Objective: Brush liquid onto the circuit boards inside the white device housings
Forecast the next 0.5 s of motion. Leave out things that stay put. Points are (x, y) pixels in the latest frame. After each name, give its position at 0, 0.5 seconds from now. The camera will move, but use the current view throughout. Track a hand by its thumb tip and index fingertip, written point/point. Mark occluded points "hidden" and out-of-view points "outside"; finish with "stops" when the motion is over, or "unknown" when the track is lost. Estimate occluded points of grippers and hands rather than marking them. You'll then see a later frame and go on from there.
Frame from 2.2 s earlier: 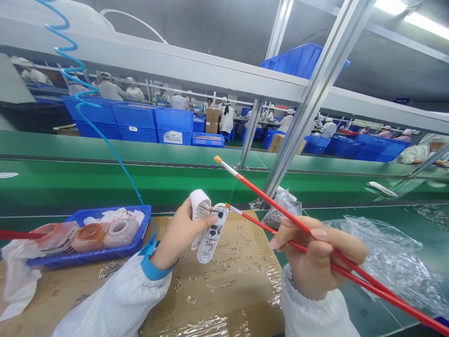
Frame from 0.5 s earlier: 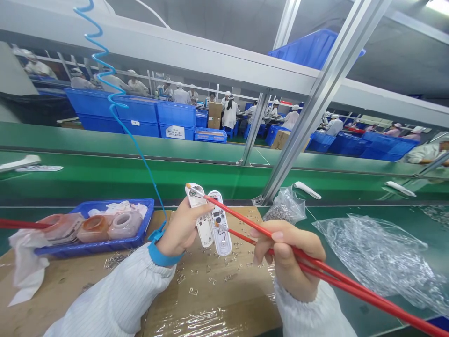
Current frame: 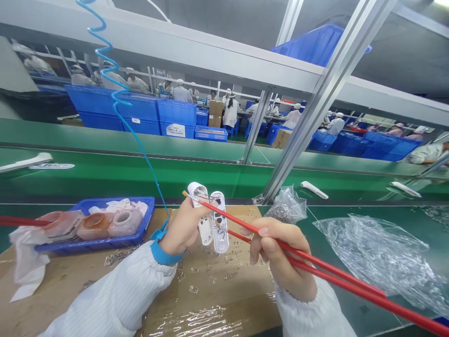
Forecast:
right hand: (264, 243)/(261, 234) (276, 235)/(273, 228)

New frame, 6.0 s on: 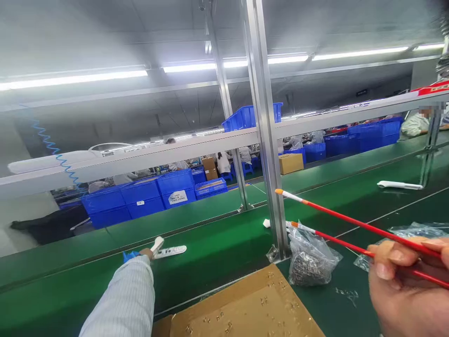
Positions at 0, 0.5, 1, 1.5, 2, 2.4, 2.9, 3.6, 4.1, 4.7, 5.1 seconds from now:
pair of red-handled brushes: hidden (429, 267) (420, 279) (378, 295) outside outside outside outside outside outside (322, 336)
white device housing with circuit board: hidden (188, 220) (225, 300) (204, 311) (207, 321) (205, 324) (221, 327) (216, 323) (210, 311) (208, 308) (170, 284)

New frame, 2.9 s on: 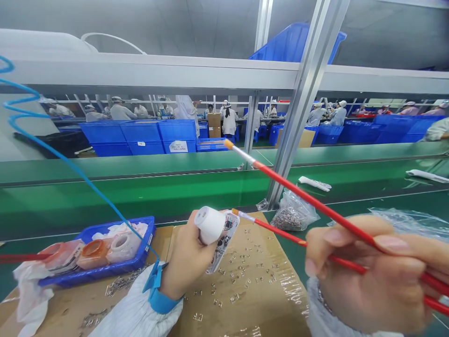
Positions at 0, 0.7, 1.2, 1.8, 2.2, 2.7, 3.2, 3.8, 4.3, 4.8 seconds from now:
pair of red-handled brushes: (334, 250) (333, 249) (309, 261) (303, 260) (325, 241) (246, 256) (239, 260) (265, 254) (221, 241) (224, 237)
white device housing with circuit board: (217, 234) (214, 231) (210, 223) (208, 222) (177, 200) (133, 195) (140, 196) (167, 204) (170, 215) (167, 217)
left hand: (224, 231)/(221, 215) (221, 227)/(212, 214) (214, 210)/(200, 201) (214, 210)/(200, 200) (181, 188)/(170, 187) (138, 182)/(126, 180) (143, 182)/(132, 181) (174, 194)/(159, 192) (180, 207)/(166, 203) unknown

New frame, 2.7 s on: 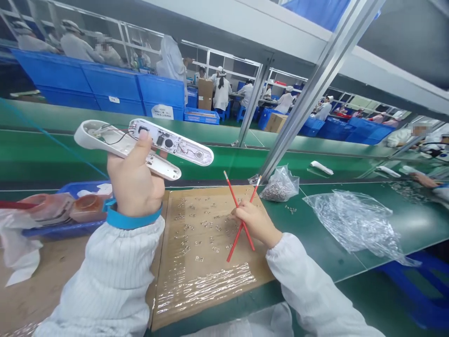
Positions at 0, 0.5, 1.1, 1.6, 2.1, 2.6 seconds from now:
pair of red-handled brushes: (241, 216) (233, 220) (272, 209) (235, 198) stops
white device housing with circuit board: (144, 147) (152, 150) (179, 162) (183, 173) (181, 174) (179, 176)
left hand: (151, 132)/(134, 129) (158, 133)/(140, 131) (188, 153)/(169, 150) (196, 165)/(177, 162) unknown
right hand: (233, 216)/(235, 222) (232, 221)/(231, 225) (250, 192)/(265, 204) (215, 189)/(232, 195) (217, 186)/(233, 193) (214, 188)/(230, 193)

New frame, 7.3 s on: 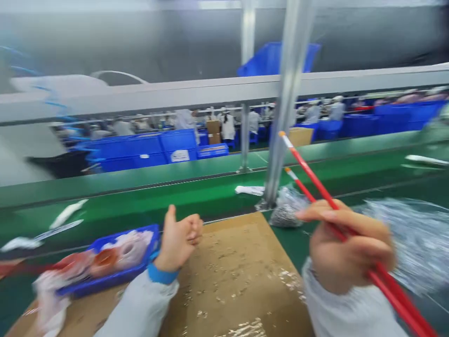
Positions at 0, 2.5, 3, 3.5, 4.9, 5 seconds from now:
pair of red-handled brushes: hidden hidden (286, 242) (271, 244) (236, 238) (235, 238)
white device housing with circuit board: (21, 243) hidden hidden hidden (185, 208) (185, 210)

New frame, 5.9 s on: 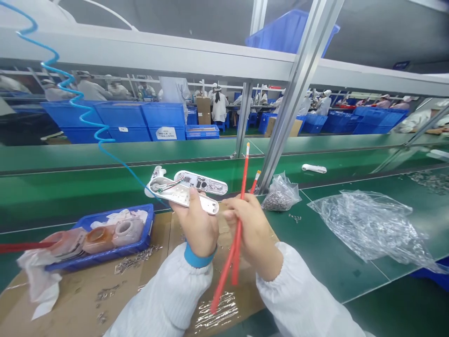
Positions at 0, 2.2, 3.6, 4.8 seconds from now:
pair of red-handled brushes: (239, 225) hidden (336, 214) (286, 196)
white device housing with circuit board: (188, 191) (206, 214) (184, 175) hidden
white device housing with circuit board: (158, 174) (158, 174) (158, 174) (243, 174)
left hand: (193, 187)/(178, 180) (210, 206)/(198, 197) (188, 172)/(182, 169) (222, 170)/(212, 172)

